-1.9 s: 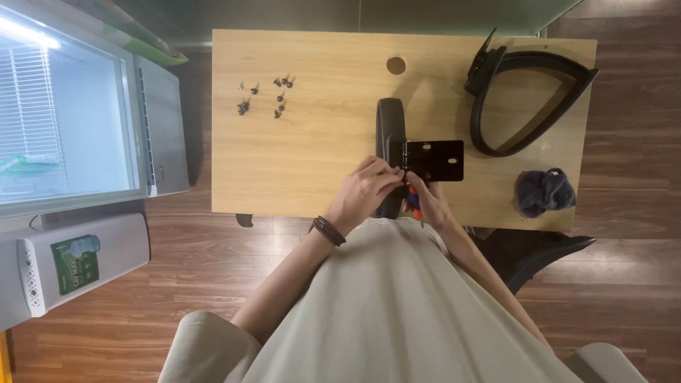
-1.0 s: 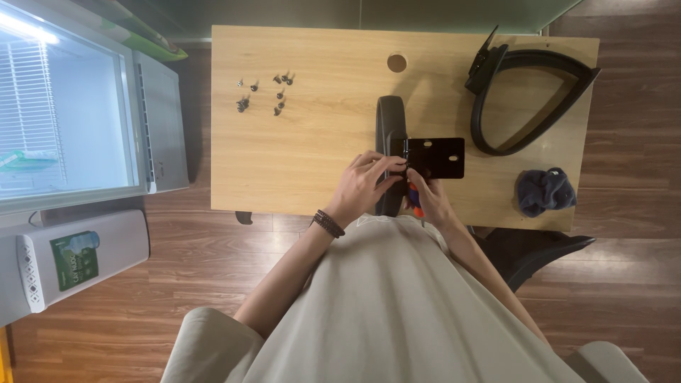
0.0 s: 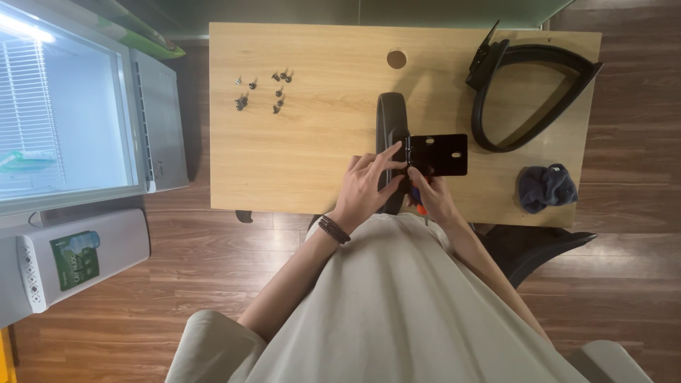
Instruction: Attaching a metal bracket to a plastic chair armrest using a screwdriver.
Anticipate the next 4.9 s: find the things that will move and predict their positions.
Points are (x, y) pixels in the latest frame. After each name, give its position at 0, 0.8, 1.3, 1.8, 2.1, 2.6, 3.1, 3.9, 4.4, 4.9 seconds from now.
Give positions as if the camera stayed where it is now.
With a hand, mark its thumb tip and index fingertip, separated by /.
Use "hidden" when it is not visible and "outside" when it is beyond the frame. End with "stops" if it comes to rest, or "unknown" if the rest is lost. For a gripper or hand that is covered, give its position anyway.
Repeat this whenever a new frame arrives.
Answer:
black plastic armrest: (392, 144) (392, 145) (390, 149) (388, 153) (388, 156) (386, 159) (386, 158) (385, 166) (388, 152) (385, 161)
black metal bracket: (437, 154) (437, 154) (434, 156) (428, 158) (429, 159) (419, 153) hidden hidden (437, 156) (437, 147)
orange and blue screwdriver: (418, 201) (418, 202) (419, 204) (454, 193) (533, 174) (432, 167) (406, 173) (404, 174) (397, 180) (397, 180)
left hand: (399, 178)/(398, 141) (398, 177)/(394, 140) (396, 149)/(390, 164) (393, 148)/(399, 148) (393, 149)/(399, 151) (394, 151)/(398, 156) (394, 150)/(396, 153) (393, 152)/(398, 154) (395, 152)/(401, 147) (390, 150)/(390, 142)
right hand: (413, 169)/(406, 176) (411, 169)/(407, 177) (408, 171)/(407, 180) (428, 204)/(439, 188) (554, 157)/(565, 129) (424, 160)/(441, 145) (408, 174)/(406, 147) (398, 185)/(404, 164) (388, 191)/(395, 168) (395, 188)/(396, 166)

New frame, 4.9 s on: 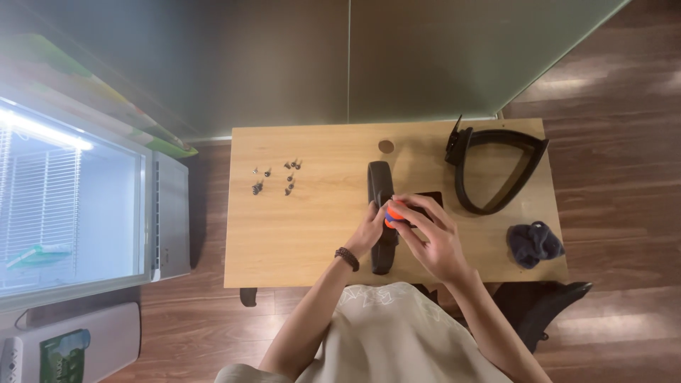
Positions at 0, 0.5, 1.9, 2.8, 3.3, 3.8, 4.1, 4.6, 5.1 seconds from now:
black metal bracket: (424, 199) hidden (420, 209) (421, 207) (419, 208) (415, 211) (419, 211) stops
orange and blue screwdriver: (395, 215) (396, 213) (414, 209) stops
right hand: (394, 223)/(393, 203) (399, 223)/(392, 200) (415, 209)/(410, 190) (411, 214)/(413, 192) (415, 207)/(414, 186) (408, 211)/(403, 192) (417, 209)/(409, 189) (413, 213)/(415, 199) (416, 210)/(420, 197)

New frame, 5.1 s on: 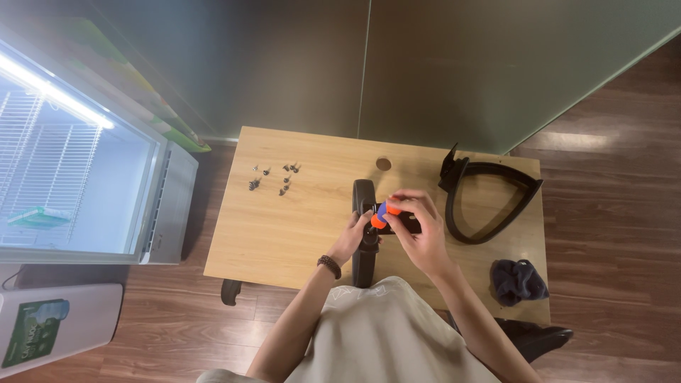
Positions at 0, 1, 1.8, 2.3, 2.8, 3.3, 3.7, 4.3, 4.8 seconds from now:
right hand: (387, 216)/(391, 203) (390, 215)/(393, 201) (391, 213)/(390, 197) (384, 212)/(381, 198) (381, 212)/(384, 195) (391, 211)/(393, 196) (390, 210)/(389, 196) (396, 206)/(392, 189) (399, 208)/(392, 189)

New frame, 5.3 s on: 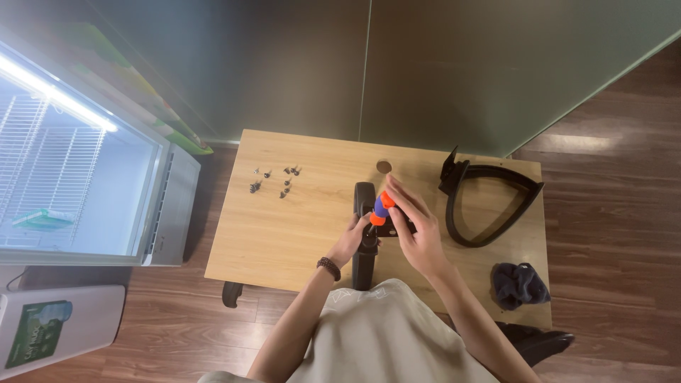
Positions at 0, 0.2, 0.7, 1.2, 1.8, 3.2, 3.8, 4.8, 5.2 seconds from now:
orange and blue screwdriver: (381, 209) (383, 212) (379, 212) (380, 211) (381, 211) (369, 217) (362, 218) (354, 221) (357, 218)
right hand: (391, 209)/(388, 187) (385, 214)/(386, 195) (378, 216)/(383, 200) (380, 210)/(382, 199) (384, 211)/(380, 191) (370, 219)/(366, 203) (365, 222)/(361, 205) (358, 222)/(357, 206) (361, 222)/(362, 201)

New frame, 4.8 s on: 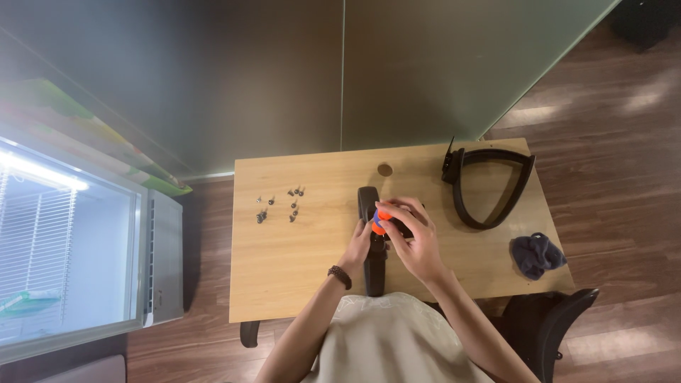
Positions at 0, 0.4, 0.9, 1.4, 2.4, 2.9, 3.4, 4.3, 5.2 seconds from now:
black metal bracket: (401, 227) (402, 224) (400, 224) (401, 222) (400, 218) (405, 222) (406, 222) (410, 220) (417, 222)
orange and blue screwdriver: (381, 220) (383, 217) (380, 217) (381, 214) (383, 208) (385, 210) (385, 216) (449, 262) (414, 264)
left hand: (371, 219)/(377, 220) (372, 217)/(377, 221) (372, 218)/(378, 217) (370, 217)/(376, 218) (373, 217)/(378, 220) (376, 217)/(381, 219) (378, 217)/(382, 220) (377, 220)/(382, 222) (336, 202)/(326, 199)
right hand: (385, 221)/(381, 205) (388, 220)/(385, 200) (379, 219)/(380, 204) (386, 214)/(381, 195) (382, 209)/(383, 189) (389, 208)/(387, 192) (382, 215)/(385, 200) (422, 251)/(425, 240) (395, 231)/(401, 247)

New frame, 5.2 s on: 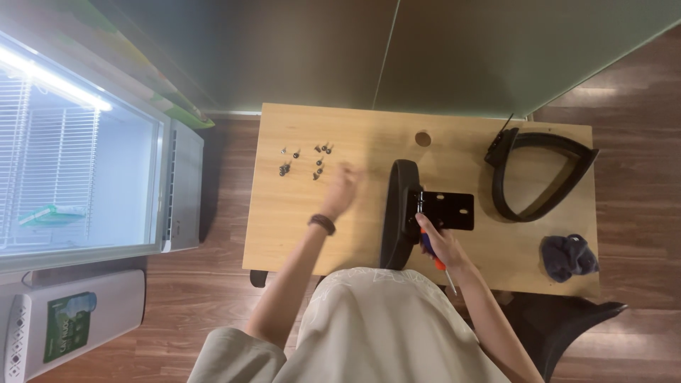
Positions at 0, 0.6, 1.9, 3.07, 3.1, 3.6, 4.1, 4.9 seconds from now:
small black screw: (296, 154) (296, 142) (411, 184) (429, 217) stops
left hand: (361, 173)/(351, 167) (294, 155)/(295, 148) (406, 183)/(403, 171) (406, 204)/(407, 195) (406, 204)/(408, 194) (404, 201)/(410, 188) (407, 200)/(406, 192) (405, 203)/(408, 195)
right hand: (420, 216)/(422, 233) (410, 213)/(412, 232) (407, 213)/(414, 235) (406, 216)/(408, 229) stops

